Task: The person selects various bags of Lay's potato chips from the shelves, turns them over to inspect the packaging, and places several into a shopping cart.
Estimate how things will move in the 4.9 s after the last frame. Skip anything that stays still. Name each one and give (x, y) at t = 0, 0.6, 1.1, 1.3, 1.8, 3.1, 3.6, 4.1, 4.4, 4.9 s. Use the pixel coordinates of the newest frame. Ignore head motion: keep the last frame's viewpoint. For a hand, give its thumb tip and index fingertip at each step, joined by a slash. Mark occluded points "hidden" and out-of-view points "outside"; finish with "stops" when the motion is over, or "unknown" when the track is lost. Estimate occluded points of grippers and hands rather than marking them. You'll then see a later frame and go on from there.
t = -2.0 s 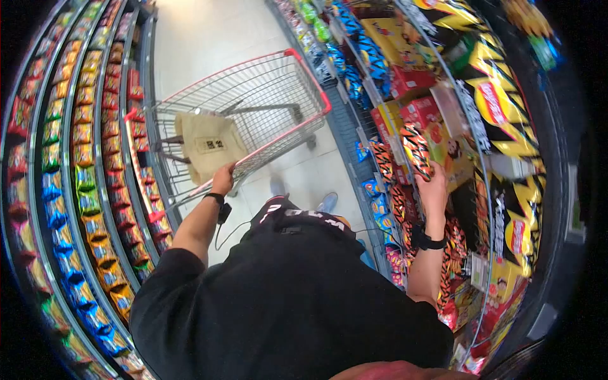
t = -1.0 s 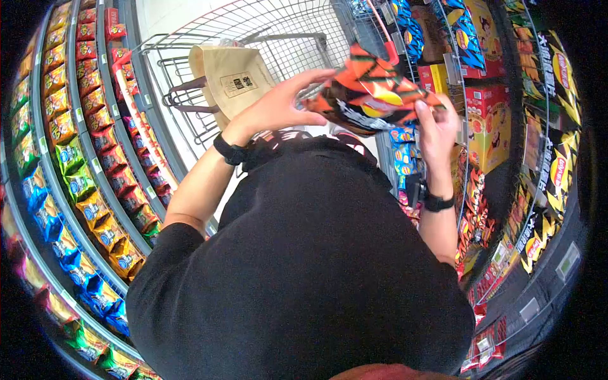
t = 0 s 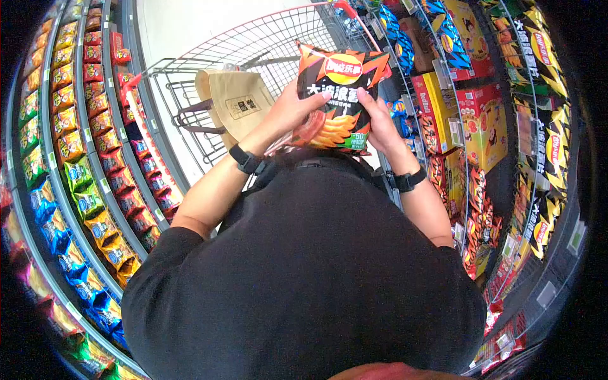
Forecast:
orange and black Lay's chip bag: (337, 100) (352, 88) (322, 86) (339, 95) (331, 86) (298, 89) (281, 112) (268, 104) stops
left hand: (329, 93)/(329, 79) (334, 113)/(328, 86) (313, 98)/(314, 79) (322, 111)/(328, 85) (322, 92)/(319, 79) (285, 94)/(286, 94) (271, 110)/(277, 114) (266, 105)/(270, 105) (285, 116)/(282, 107) (401, 156)/(402, 141)
right hand: (360, 90)/(348, 83) (360, 88)/(356, 78) (356, 89)/(367, 62) (361, 84)/(358, 69) (352, 84)/(343, 74) (313, 91)/(315, 93) (306, 112)/(305, 112) (361, 115)/(354, 114) (413, 153)/(408, 147) (454, 219)/(455, 211)

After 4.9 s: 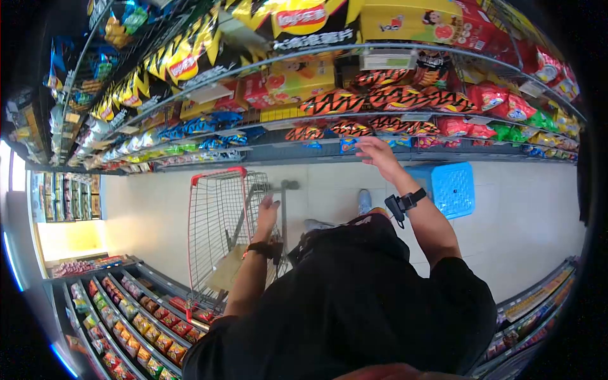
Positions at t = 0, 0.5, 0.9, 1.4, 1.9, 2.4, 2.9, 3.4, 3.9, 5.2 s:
orange and black Lay's chip bag: (330, 103) (330, 103) (330, 99) (319, 112) (342, 133) (321, 158) (257, 163) (241, 190) (264, 170) (264, 160)
left hand: (279, 200)/(273, 191) (311, 134)/(304, 117) (311, 128)/(306, 102) (286, 133)/(282, 96) (334, 144)/(327, 113) (310, 152)/(298, 137) (265, 174)/(245, 157) (225, 200)/(226, 184) (255, 189)/(242, 163) (247, 183)/(241, 169)
right hand: (363, 146)/(360, 138) (364, 125)/(368, 106) (348, 121)/(357, 98) (330, 124)/(334, 108) (373, 126)/(381, 100) (331, 150)/(326, 136) (265, 166)/(264, 147) (229, 170)/(233, 162) (267, 141)/(266, 137) (260, 163)/(264, 153)

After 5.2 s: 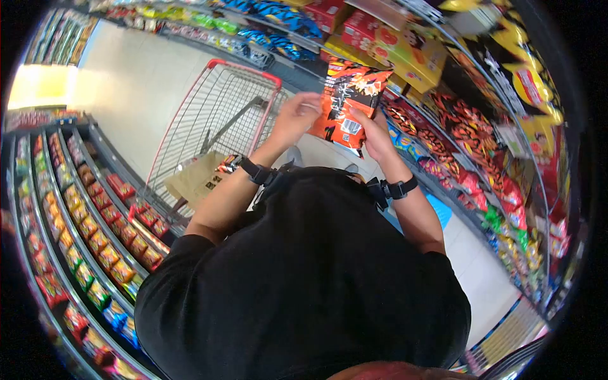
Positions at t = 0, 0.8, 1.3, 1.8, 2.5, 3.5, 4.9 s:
orange and black Lay's chip bag: (350, 104) (228, 142) (238, 148) (251, 141) stops
orange and black Lay's chip bag: (463, 136) (463, 136) (463, 136) (463, 136) (463, 136) (464, 115) (283, 148)
left hand: (320, 116)/(315, 95) (205, 153)/(208, 150) (230, 159)/(220, 158) (252, 143)/(243, 133) (435, 155)/(444, 133) (460, 101)/(463, 99) (259, 161)/(255, 131)
right hand: (354, 109)/(356, 99) (228, 149)/(227, 138) (140, 236)/(131, 233) (390, 329)/(378, 334) (448, 257)/(451, 252) (453, 217)/(457, 212) (283, 163)/(289, 145)

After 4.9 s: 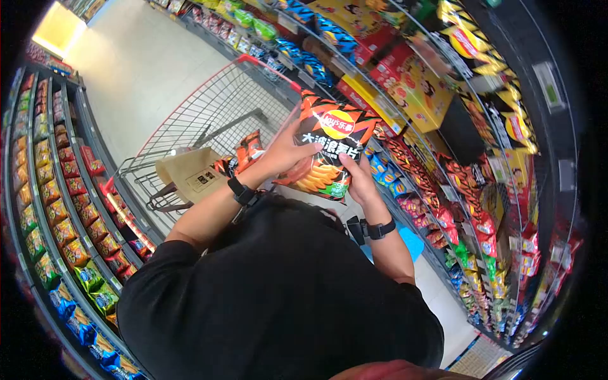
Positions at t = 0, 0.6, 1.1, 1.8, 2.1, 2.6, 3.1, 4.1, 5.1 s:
orange and black Lay's chip bag: (328, 145) (250, 121) (223, 115) (243, 126) (243, 136) (255, 127) (221, 141) (227, 143) hidden
left hand: (320, 146)/(315, 121) (227, 129)/(222, 115) (226, 126)/(213, 110) (225, 122)/(235, 118) (222, 126)/(237, 127) (232, 142)/(225, 128) (215, 144)/(219, 143) (240, 151)/(243, 150) (475, 132)/(487, 111)
right hand: (341, 153)/(340, 142) (255, 124)/(256, 114) (232, 142)/(233, 116) (253, 112)/(253, 108) (249, 121)/(243, 127) (252, 124)/(254, 120) (242, 142)/(239, 138) (302, 136)/(297, 135) (500, 180)/(512, 169)

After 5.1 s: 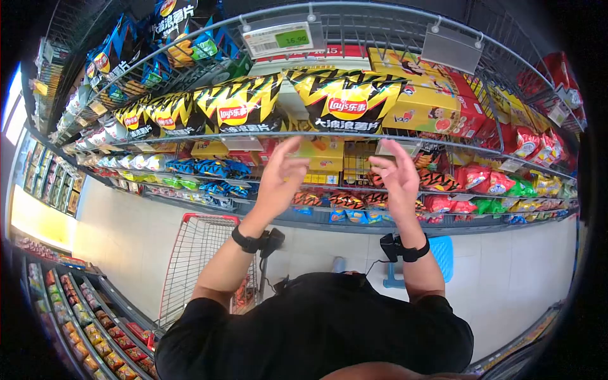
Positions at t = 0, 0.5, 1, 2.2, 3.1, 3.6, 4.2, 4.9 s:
yellow and black Lay's chip bag: (348, 101) (345, 102) (356, 100) (273, 208) (188, 250) (173, 265) (196, 255) (226, 269)
left hand: (302, 172)/(296, 139) (315, 136)/(290, 101) (330, 144)/(297, 97) (234, 243)/(205, 194) (157, 280)/(145, 274) (154, 282)/(148, 273) (163, 289)/(159, 268) (189, 281)/(200, 278)
right hand: (384, 171)/(392, 141) (382, 146)/(401, 112) (389, 159)/(410, 115) (297, 222)/(293, 209) (167, 265)/(170, 250) (158, 291)/(150, 275) (166, 262)/(170, 247) (195, 260)/(199, 271)

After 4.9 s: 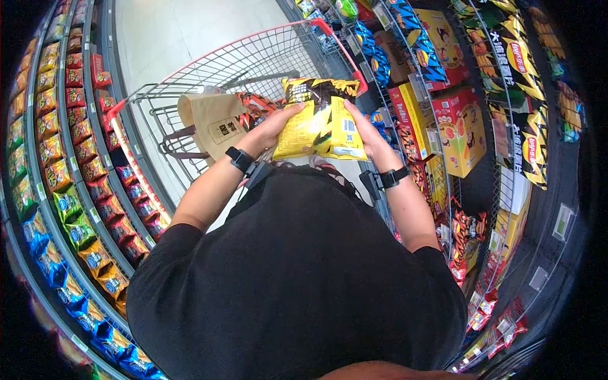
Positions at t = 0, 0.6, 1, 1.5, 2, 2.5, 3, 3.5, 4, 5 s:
yellow and black Lay's chip bag: (319, 119) (276, 97) (265, 94) (290, 76) stops
yellow and black Lay's chip bag: (513, 60) (513, 60) (513, 60) (513, 60) (513, 60) (513, 60) (513, 60) (533, 159) (519, 194) (450, 186)
left hand: (302, 106)/(313, 114) (258, 90)/(265, 93) (256, 90)/(258, 95) (312, 109)/(315, 111) (399, 142)/(399, 139) (474, 155)/(481, 144) (519, 143)/(530, 117) (526, 158)/(536, 127) (525, 214)/(550, 186) (476, 198)/(476, 169)
right hand: (346, 102)/(326, 109) (322, 126)/(323, 117) (332, 138)/(328, 132) (371, 160)/(365, 152) (414, 192)/(409, 183) (441, 201)/(440, 193) (510, 202)/(524, 196) (522, 200)/(535, 201) (507, 233)/(523, 227) (465, 213)/(471, 199)

